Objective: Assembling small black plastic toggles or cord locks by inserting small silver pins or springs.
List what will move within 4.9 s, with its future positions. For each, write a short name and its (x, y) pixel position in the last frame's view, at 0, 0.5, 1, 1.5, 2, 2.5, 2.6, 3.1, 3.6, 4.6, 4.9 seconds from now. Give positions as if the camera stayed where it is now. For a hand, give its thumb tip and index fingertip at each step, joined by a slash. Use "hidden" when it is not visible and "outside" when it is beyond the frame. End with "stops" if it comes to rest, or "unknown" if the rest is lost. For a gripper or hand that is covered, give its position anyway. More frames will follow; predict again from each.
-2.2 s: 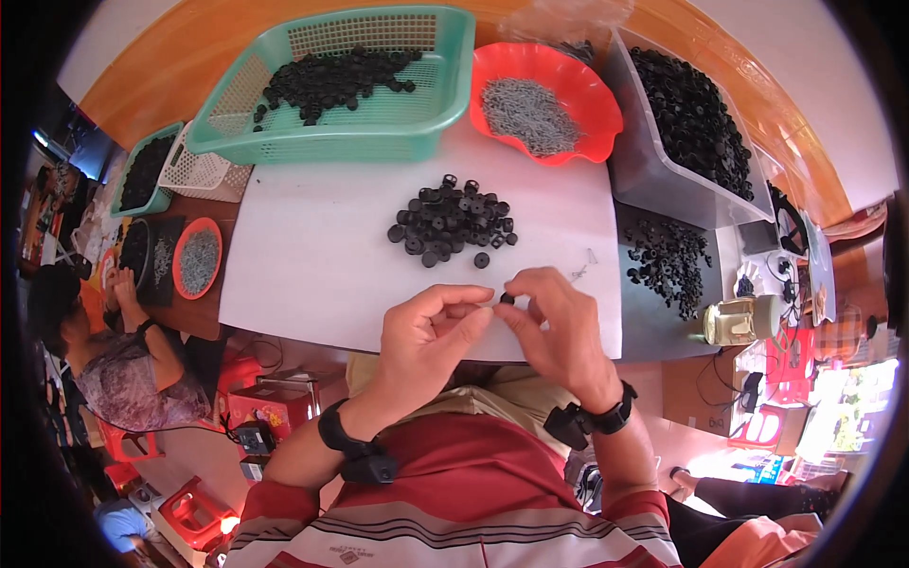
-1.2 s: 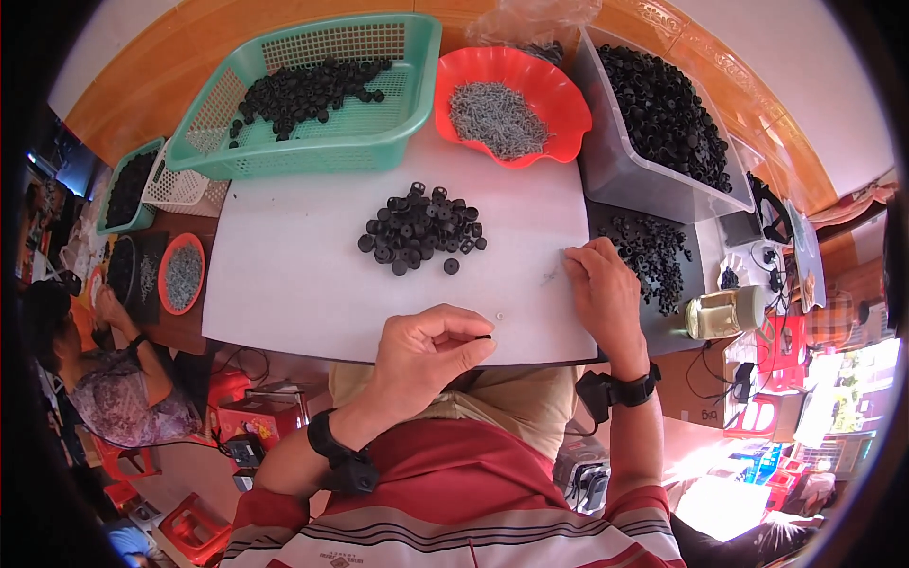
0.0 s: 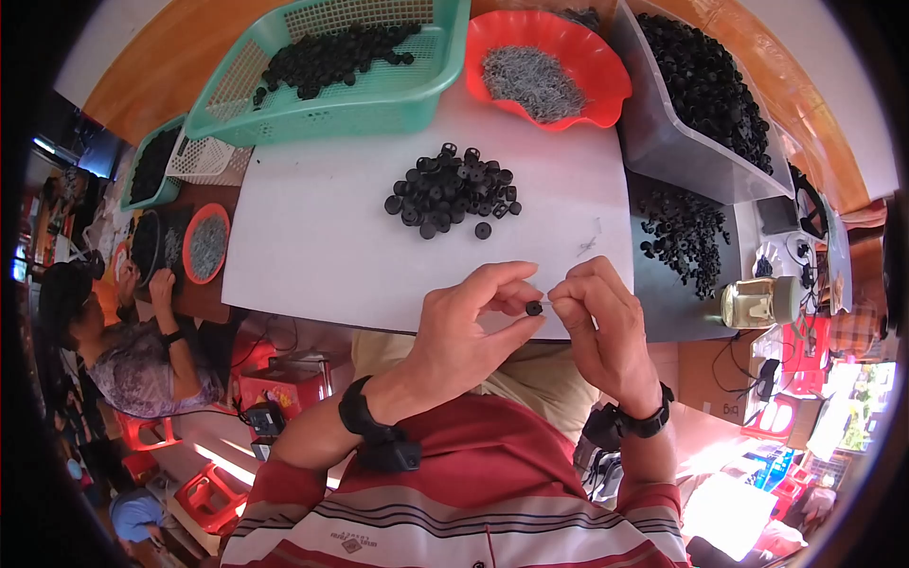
black plastic toggle half: (534, 308) (537, 314) (538, 323) (538, 322) (546, 327) (547, 302) (548, 301) (560, 291) (577, 296) (588, 301) (584, 298)
small silver pin: (547, 301) (548, 312) hidden hidden hidden hidden hidden (552, 283) (568, 287) (579, 292) (576, 290)
left hand: (535, 323)/(532, 267) (538, 327)/(541, 273) (538, 332)/(551, 286) (544, 335)/(546, 296) (547, 340)/(550, 300) (534, 304)/(547, 285) (531, 299)/(546, 283) (529, 275)/(528, 253) (500, 228)/(513, 209) (509, 245)/(521, 231) (522, 264)/(533, 244)
right hand: (557, 303)/(561, 295) (556, 317)/(561, 311) (555, 327)/(556, 320) (551, 322)/(553, 312) (544, 342)/(547, 307) (539, 321)/(555, 293) (540, 316)/(558, 290) (548, 302)/(572, 282) (563, 307)/(590, 287) (574, 311)/(600, 294) (572, 308)/(596, 291)

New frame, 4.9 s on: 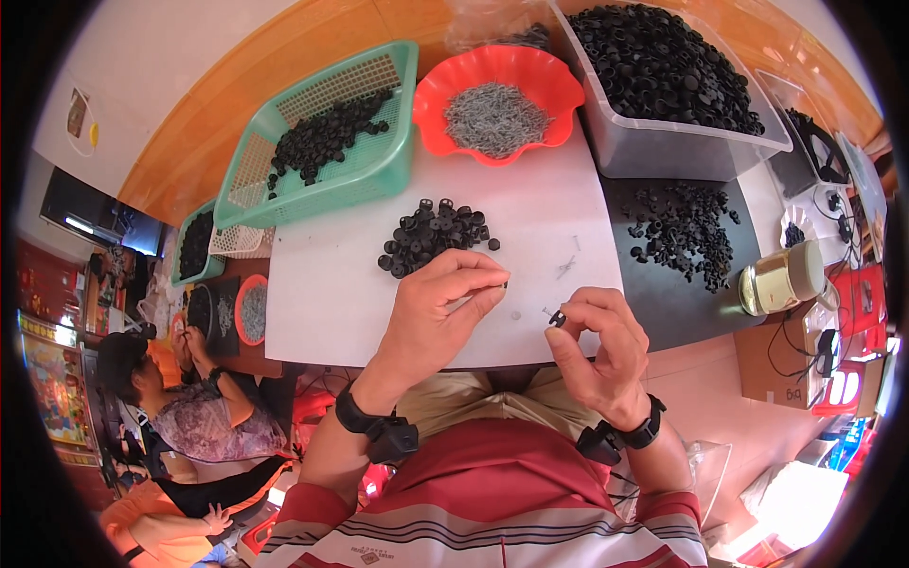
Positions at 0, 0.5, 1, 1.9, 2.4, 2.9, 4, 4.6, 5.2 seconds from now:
black plastic toggle half: (557, 318) (545, 320) (536, 325) (531, 328) (535, 334) (542, 337) (545, 338) (545, 337) (540, 354)
black plastic toggle half: (504, 285) (509, 303) (513, 312) (523, 322) (530, 327) (537, 331) (541, 334) (543, 334) (536, 352)
small silver pin: (547, 312) (536, 313) (526, 321) hidden hidden hidden hidden hidden hidden
left hand: (498, 296)/(504, 276) (504, 314)/(516, 290) (495, 310)/(516, 294) (508, 324)/(528, 304) (511, 329)/(530, 313) (523, 337)/(538, 316) (535, 340)/(547, 319) (532, 345)/(545, 326) (528, 356)/(527, 321)
right hand: (548, 330)/(565, 310) (538, 332)/(551, 310) (531, 339)/(541, 315) (529, 340)/(537, 318) (532, 346)/(542, 321) (538, 352)/(549, 329) (547, 350)/(552, 331) (539, 348)/(545, 332) (530, 366)/(524, 342)

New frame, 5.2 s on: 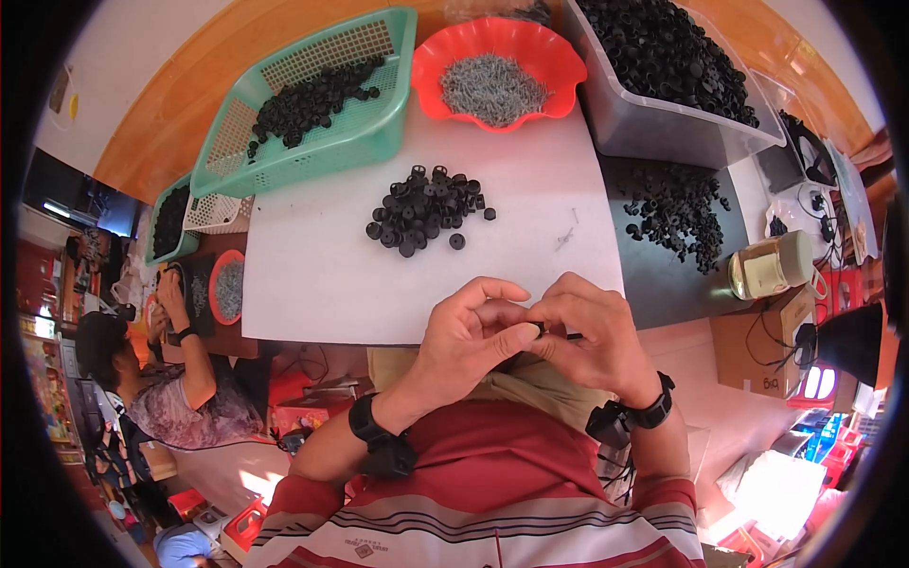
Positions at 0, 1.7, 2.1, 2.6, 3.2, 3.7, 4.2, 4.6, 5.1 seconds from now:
black plastic toggle half: hidden hidden hidden hidden hidden (479, 270) (512, 303) (516, 312) (525, 317)
small silver pin: hidden hidden hidden (569, 279) (561, 291) (548, 296) (525, 308) (528, 314) hidden
left hand: (528, 330)/(524, 295) (337, 106)/(333, 91) (377, 189)/(371, 173) (461, 266)/(467, 247) (466, 264)/(471, 251) (482, 280)/(484, 259) (515, 315)/(511, 291) (515, 323)/(520, 300) (518, 322)/(526, 305)
right hand: (529, 342)/(524, 315) (606, 235)/(607, 226) (604, 251)/(604, 241) (580, 284)/(581, 276) (573, 295)/(575, 290) (554, 302)/(560, 293) (533, 318)/(535, 308) (533, 323)/(535, 314) (535, 325)/(538, 314)

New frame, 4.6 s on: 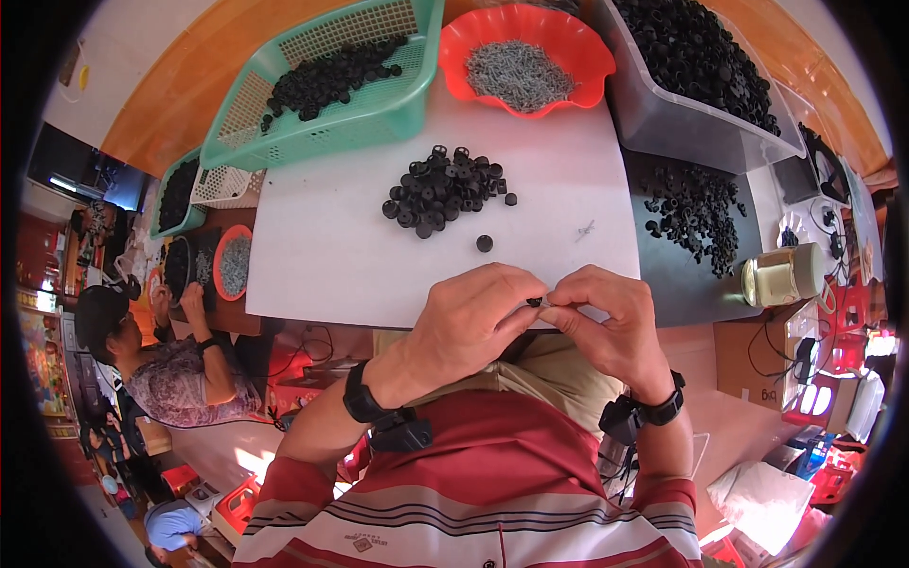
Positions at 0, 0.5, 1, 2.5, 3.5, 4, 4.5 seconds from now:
black plastic toggle half: (534, 301) (542, 307) (547, 302) (560, 290) (570, 296) stops
black plastic toggle half: (484, 243) (484, 243) (484, 243) (484, 243) (491, 249) (494, 253) (508, 267)
small silver pin: (545, 304) hidden hidden hidden (560, 288) stops
left hand: (531, 312)/(539, 288) (534, 312)/(546, 294) (547, 314)/(547, 291) (541, 294)/(549, 275) (502, 279)/(496, 251) (492, 264)/(490, 242) (511, 285)/(510, 259)
right hand: (550, 313)/(553, 304) (552, 316)/(555, 305) (565, 311)/(566, 292) (549, 301)/(567, 277) (559, 301)/(575, 283) (565, 305)/(581, 286) (564, 301)/(580, 279)

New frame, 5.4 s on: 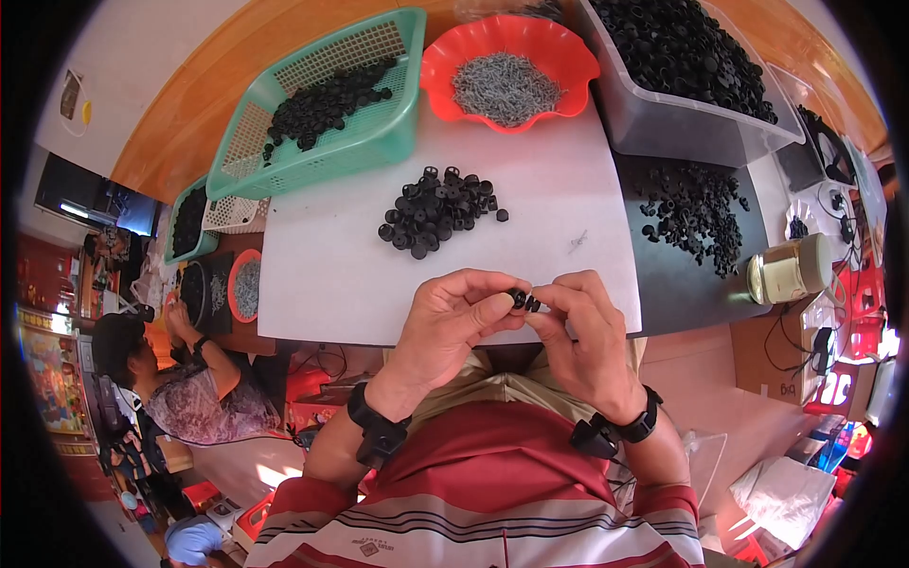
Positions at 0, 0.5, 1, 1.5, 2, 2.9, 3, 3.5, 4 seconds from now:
black plastic toggle half: (533, 304) (532, 306) (536, 308) (539, 312) (543, 314) (546, 319) (547, 320) (531, 326) (516, 309)
black plastic toggle half: (517, 298) (522, 300) (527, 302) (531, 306) (536, 309) (543, 316) (544, 317) (527, 322) (509, 305)
left hand: (500, 299)/(512, 281) (505, 301)/(519, 283) (512, 307)/(524, 287) (518, 311)/(532, 292) (521, 313)/(537, 295) (533, 325)/(544, 310) (535, 326)/(549, 311) (520, 327)/(526, 314) (506, 315)/(510, 301)

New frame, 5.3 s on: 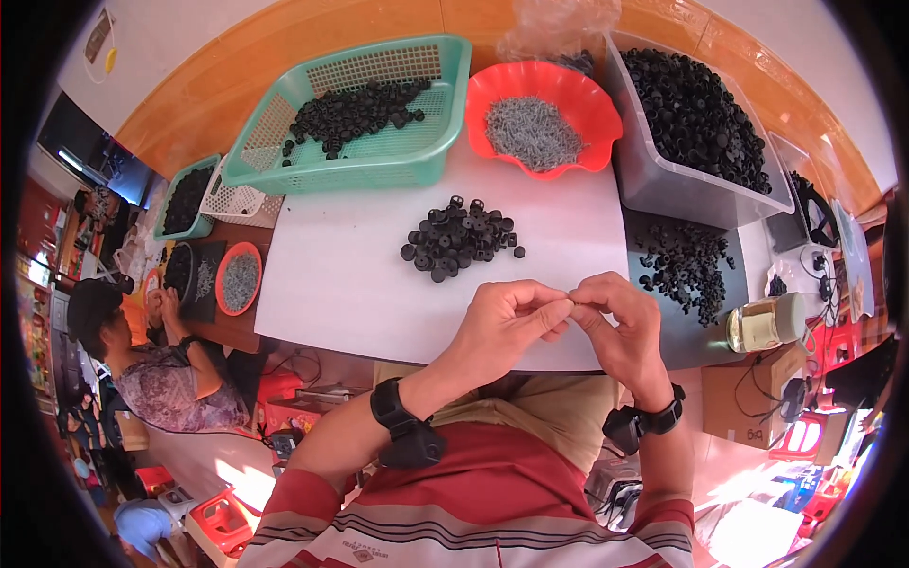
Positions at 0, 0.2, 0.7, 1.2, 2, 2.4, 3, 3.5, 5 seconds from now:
black plastic toggle half: (518, 251) (518, 251) (518, 251) (518, 251) (517, 249) (516, 248) (525, 269) (534, 290) (556, 320)
small silver pin: (570, 297) (571, 301) (590, 297) (603, 297) (611, 285) (604, 292) (601, 303) (577, 309) (562, 329)
left hand: (566, 303)/(573, 302) (567, 301)/(572, 305) (581, 307)/(583, 296) (581, 305)/(582, 297) (517, 273)/(531, 257) (507, 263)/(525, 253) (512, 275)/(526, 267) (528, 301)/(532, 286) (533, 320)/(548, 305)
right hand: (573, 311)/(574, 298) (575, 313)/(576, 300) (599, 306)/(596, 292) (610, 302)/(609, 290) (616, 295)/(619, 282) (610, 304)/(611, 289) (604, 315)/(608, 302) (577, 322)/(580, 307) (560, 340)/(564, 325)

